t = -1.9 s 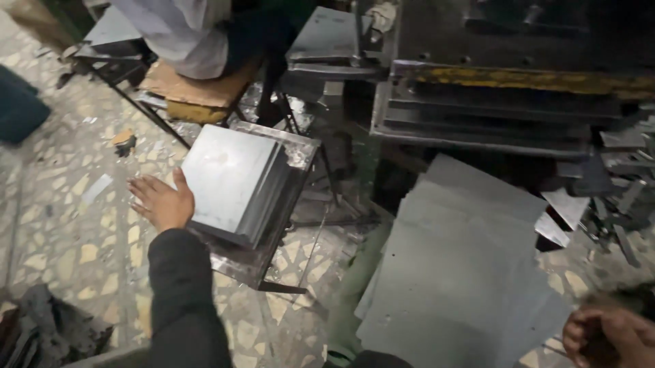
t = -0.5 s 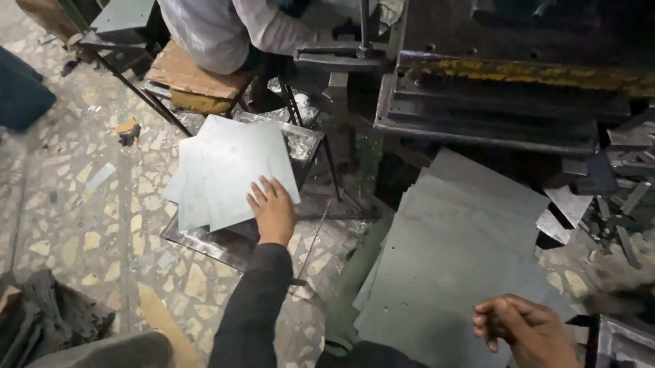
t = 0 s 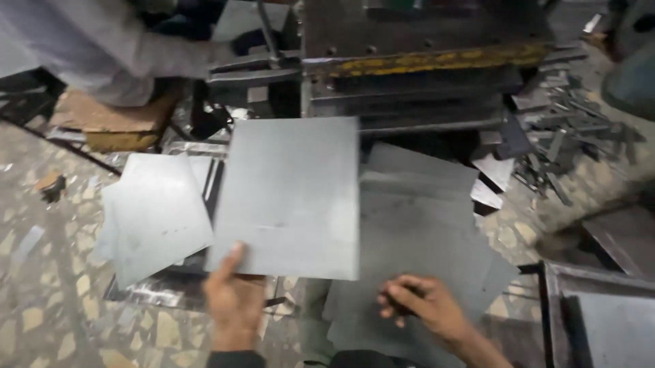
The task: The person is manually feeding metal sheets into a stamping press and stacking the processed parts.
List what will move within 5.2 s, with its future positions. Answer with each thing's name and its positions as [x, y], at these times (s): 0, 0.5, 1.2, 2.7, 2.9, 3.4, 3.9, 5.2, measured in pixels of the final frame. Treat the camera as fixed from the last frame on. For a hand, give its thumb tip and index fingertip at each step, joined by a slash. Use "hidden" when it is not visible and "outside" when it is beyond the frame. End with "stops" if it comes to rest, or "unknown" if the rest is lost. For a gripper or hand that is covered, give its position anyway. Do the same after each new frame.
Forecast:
square grey metal sheet: [290, 197] [392, 132] [398, 120] [414, 166] [413, 255] [400, 292] stops
square grey metal sheet: [159, 217] [159, 217] [159, 217] [159, 217] [159, 217] [162, 220] [183, 181] [403, 117]
left hand: [236, 251]/[240, 246] [343, 157]/[344, 159] [354, 132]/[360, 143] [374, 225]/[372, 225] [356, 314]/[347, 319] [213, 239]/[192, 216] [116, 251]/[125, 236] [350, 130]/[346, 131]
right hand: [393, 289]/[384, 294] [414, 152]/[411, 157] [418, 125]/[419, 128] [442, 210]/[432, 223] [439, 333]/[427, 344] [448, 298]/[431, 309] [429, 292]/[411, 301] [424, 124]/[424, 128]

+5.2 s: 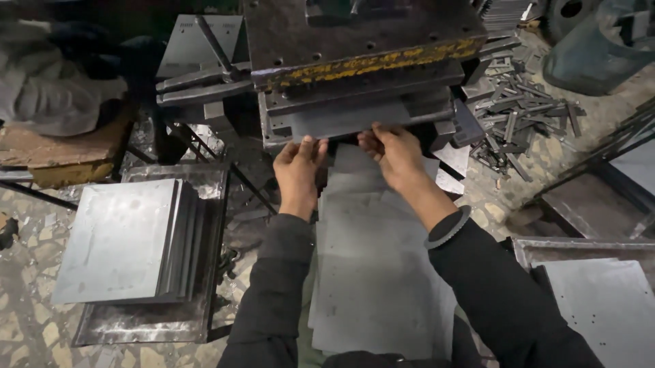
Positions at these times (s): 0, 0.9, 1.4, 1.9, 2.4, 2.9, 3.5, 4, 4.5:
square grey metal sheet: [350, 120] [362, 118] [366, 121] [397, 252] [381, 298] stops
square grey metal sheet: [118, 240] [118, 240] [118, 240] [118, 240] [118, 240] [138, 265] [319, 201] [343, 128] [357, 124]
left hand: [306, 137]/[303, 138] [316, 137]/[319, 136] [321, 139]/[312, 137] [339, 330]/[332, 318] [142, 239]/[110, 243] [183, 298]/[163, 273] [258, 251]/[260, 232] [294, 153]/[296, 151] [303, 143]/[300, 144]
right hand: [377, 123]/[378, 126] [386, 119]/[391, 127] [388, 122]/[388, 129] [435, 322]/[419, 338] [448, 290]/[428, 304] [421, 296]/[405, 311] [371, 277]/[359, 254] [367, 138]/[371, 140] [377, 130]/[379, 132]

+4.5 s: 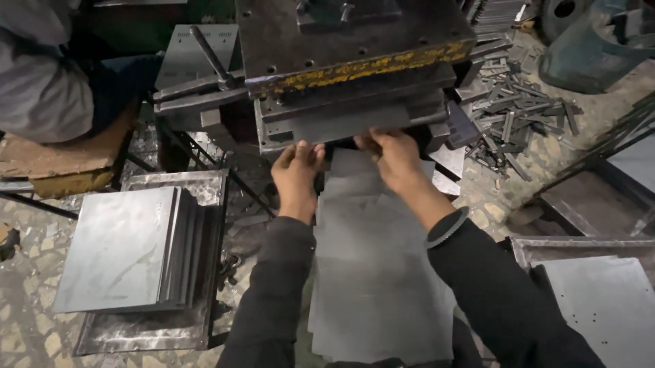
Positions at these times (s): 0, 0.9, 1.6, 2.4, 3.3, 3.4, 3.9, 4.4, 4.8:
square grey metal sheet: [350, 123] [351, 122] [356, 127] [373, 290] stops
square grey metal sheet: [116, 248] [116, 248] [116, 248] [116, 248] [76, 224] [70, 230] [324, 172] [342, 121] [350, 119]
left hand: [299, 144]/[296, 145] [304, 142]/[306, 141] [283, 150]/[294, 165] [204, 276]/[169, 263] [125, 252]/[121, 250] [71, 247]/[76, 247] [277, 209]/[287, 202] [290, 140]/[296, 142] [297, 138]/[298, 141]
right hand: [372, 129]/[374, 130] [377, 125]/[380, 126] [364, 128]/[362, 131] [393, 285]/[382, 303] [413, 266]/[402, 277] [411, 269]/[399, 279] [362, 239]/[352, 226] [352, 126]/[351, 131] [360, 125]/[363, 128]

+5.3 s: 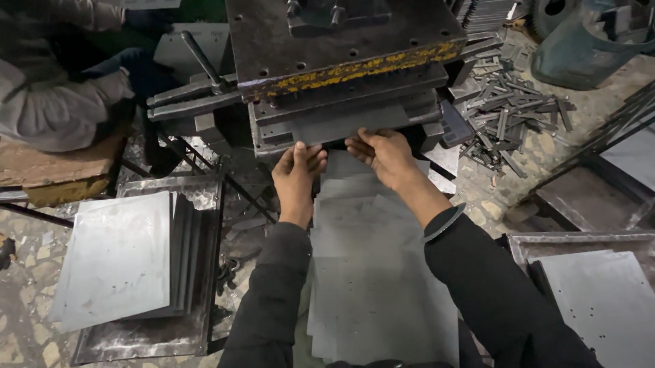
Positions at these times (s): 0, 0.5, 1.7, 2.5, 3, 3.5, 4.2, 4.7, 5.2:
square grey metal sheet: [348, 123] [352, 126] [374, 295] stops
square grey metal sheet: [116, 261] [116, 261] [128, 263] [137, 261] [90, 233] [260, 175] [327, 127] [340, 124] [347, 124]
left hand: [296, 143]/[307, 145] [298, 146]/[312, 150] [178, 288]/[155, 273] [209, 247]/[163, 250] [98, 276]/[91, 261] [246, 223]/[251, 219] [292, 150]/[297, 154] [305, 140]/[313, 145] [312, 141]/[323, 148]
right hand: [361, 129]/[366, 130] [363, 128]/[365, 131] [390, 283]/[377, 300] [393, 275]/[381, 288] [393, 280]/[381, 295] [389, 271]/[376, 282] [349, 130]/[353, 136] [361, 122]/[366, 126] [368, 123]/[375, 128]

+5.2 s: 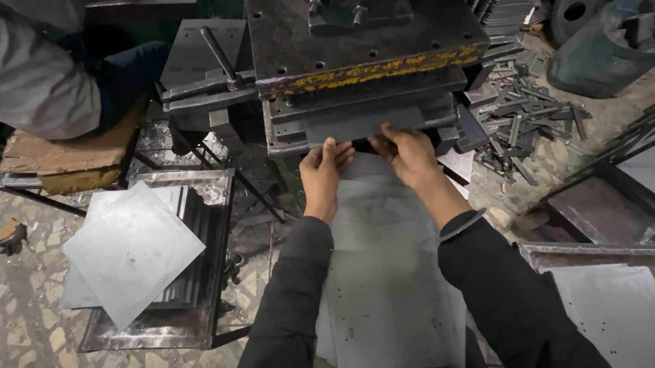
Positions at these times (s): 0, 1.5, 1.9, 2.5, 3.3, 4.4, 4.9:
square grey metal sheet: [363, 123] [386, 263] [379, 291] stops
square grey metal sheet: [133, 254] [124, 249] [154, 234] [355, 154] [350, 121] [359, 123] [362, 126]
left hand: [327, 138]/[337, 146] [174, 249]/[160, 230] [107, 313]/[121, 297] [321, 181]/[315, 177] [310, 137]/[318, 148] [317, 137]/[312, 147] [319, 138]/[328, 152]
right hand: [384, 124]/[390, 129] [428, 333]/[412, 349] [392, 300]/[377, 310] [383, 171]/[383, 184] [373, 121]/[376, 127] [377, 121]/[378, 127] [379, 121]/[378, 128]

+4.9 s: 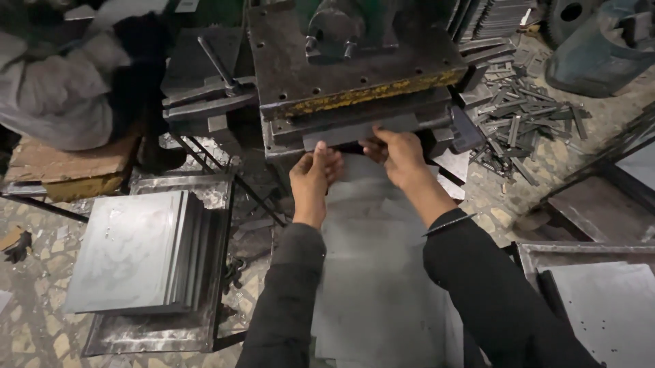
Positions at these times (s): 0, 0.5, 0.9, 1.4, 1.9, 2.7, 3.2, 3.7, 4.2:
square grey metal sheet: [358, 131] [380, 223] [386, 299] hidden hidden hidden hidden hidden hidden
stack of punched metal sheets: hidden hidden hidden [397, 295] [392, 294] [449, 298] [430, 284] [428, 270] [488, 257]
left hand: [317, 144]/[327, 157] [254, 238]/[269, 235] [333, 251]/[326, 245] [339, 250]/[325, 245] [328, 278]/[336, 247] [382, 309]/[356, 280] [332, 243]/[310, 214] [364, 274]/[363, 258] [457, 280]/[435, 271]
right hand: [376, 124]/[376, 132] [417, 283]/[402, 301] [487, 279]/[468, 280] [488, 259]/[489, 261] [533, 321]/[484, 267] [500, 304]/[511, 281] [501, 264]/[518, 213] [473, 271]/[474, 254] [559, 267]/[569, 275]

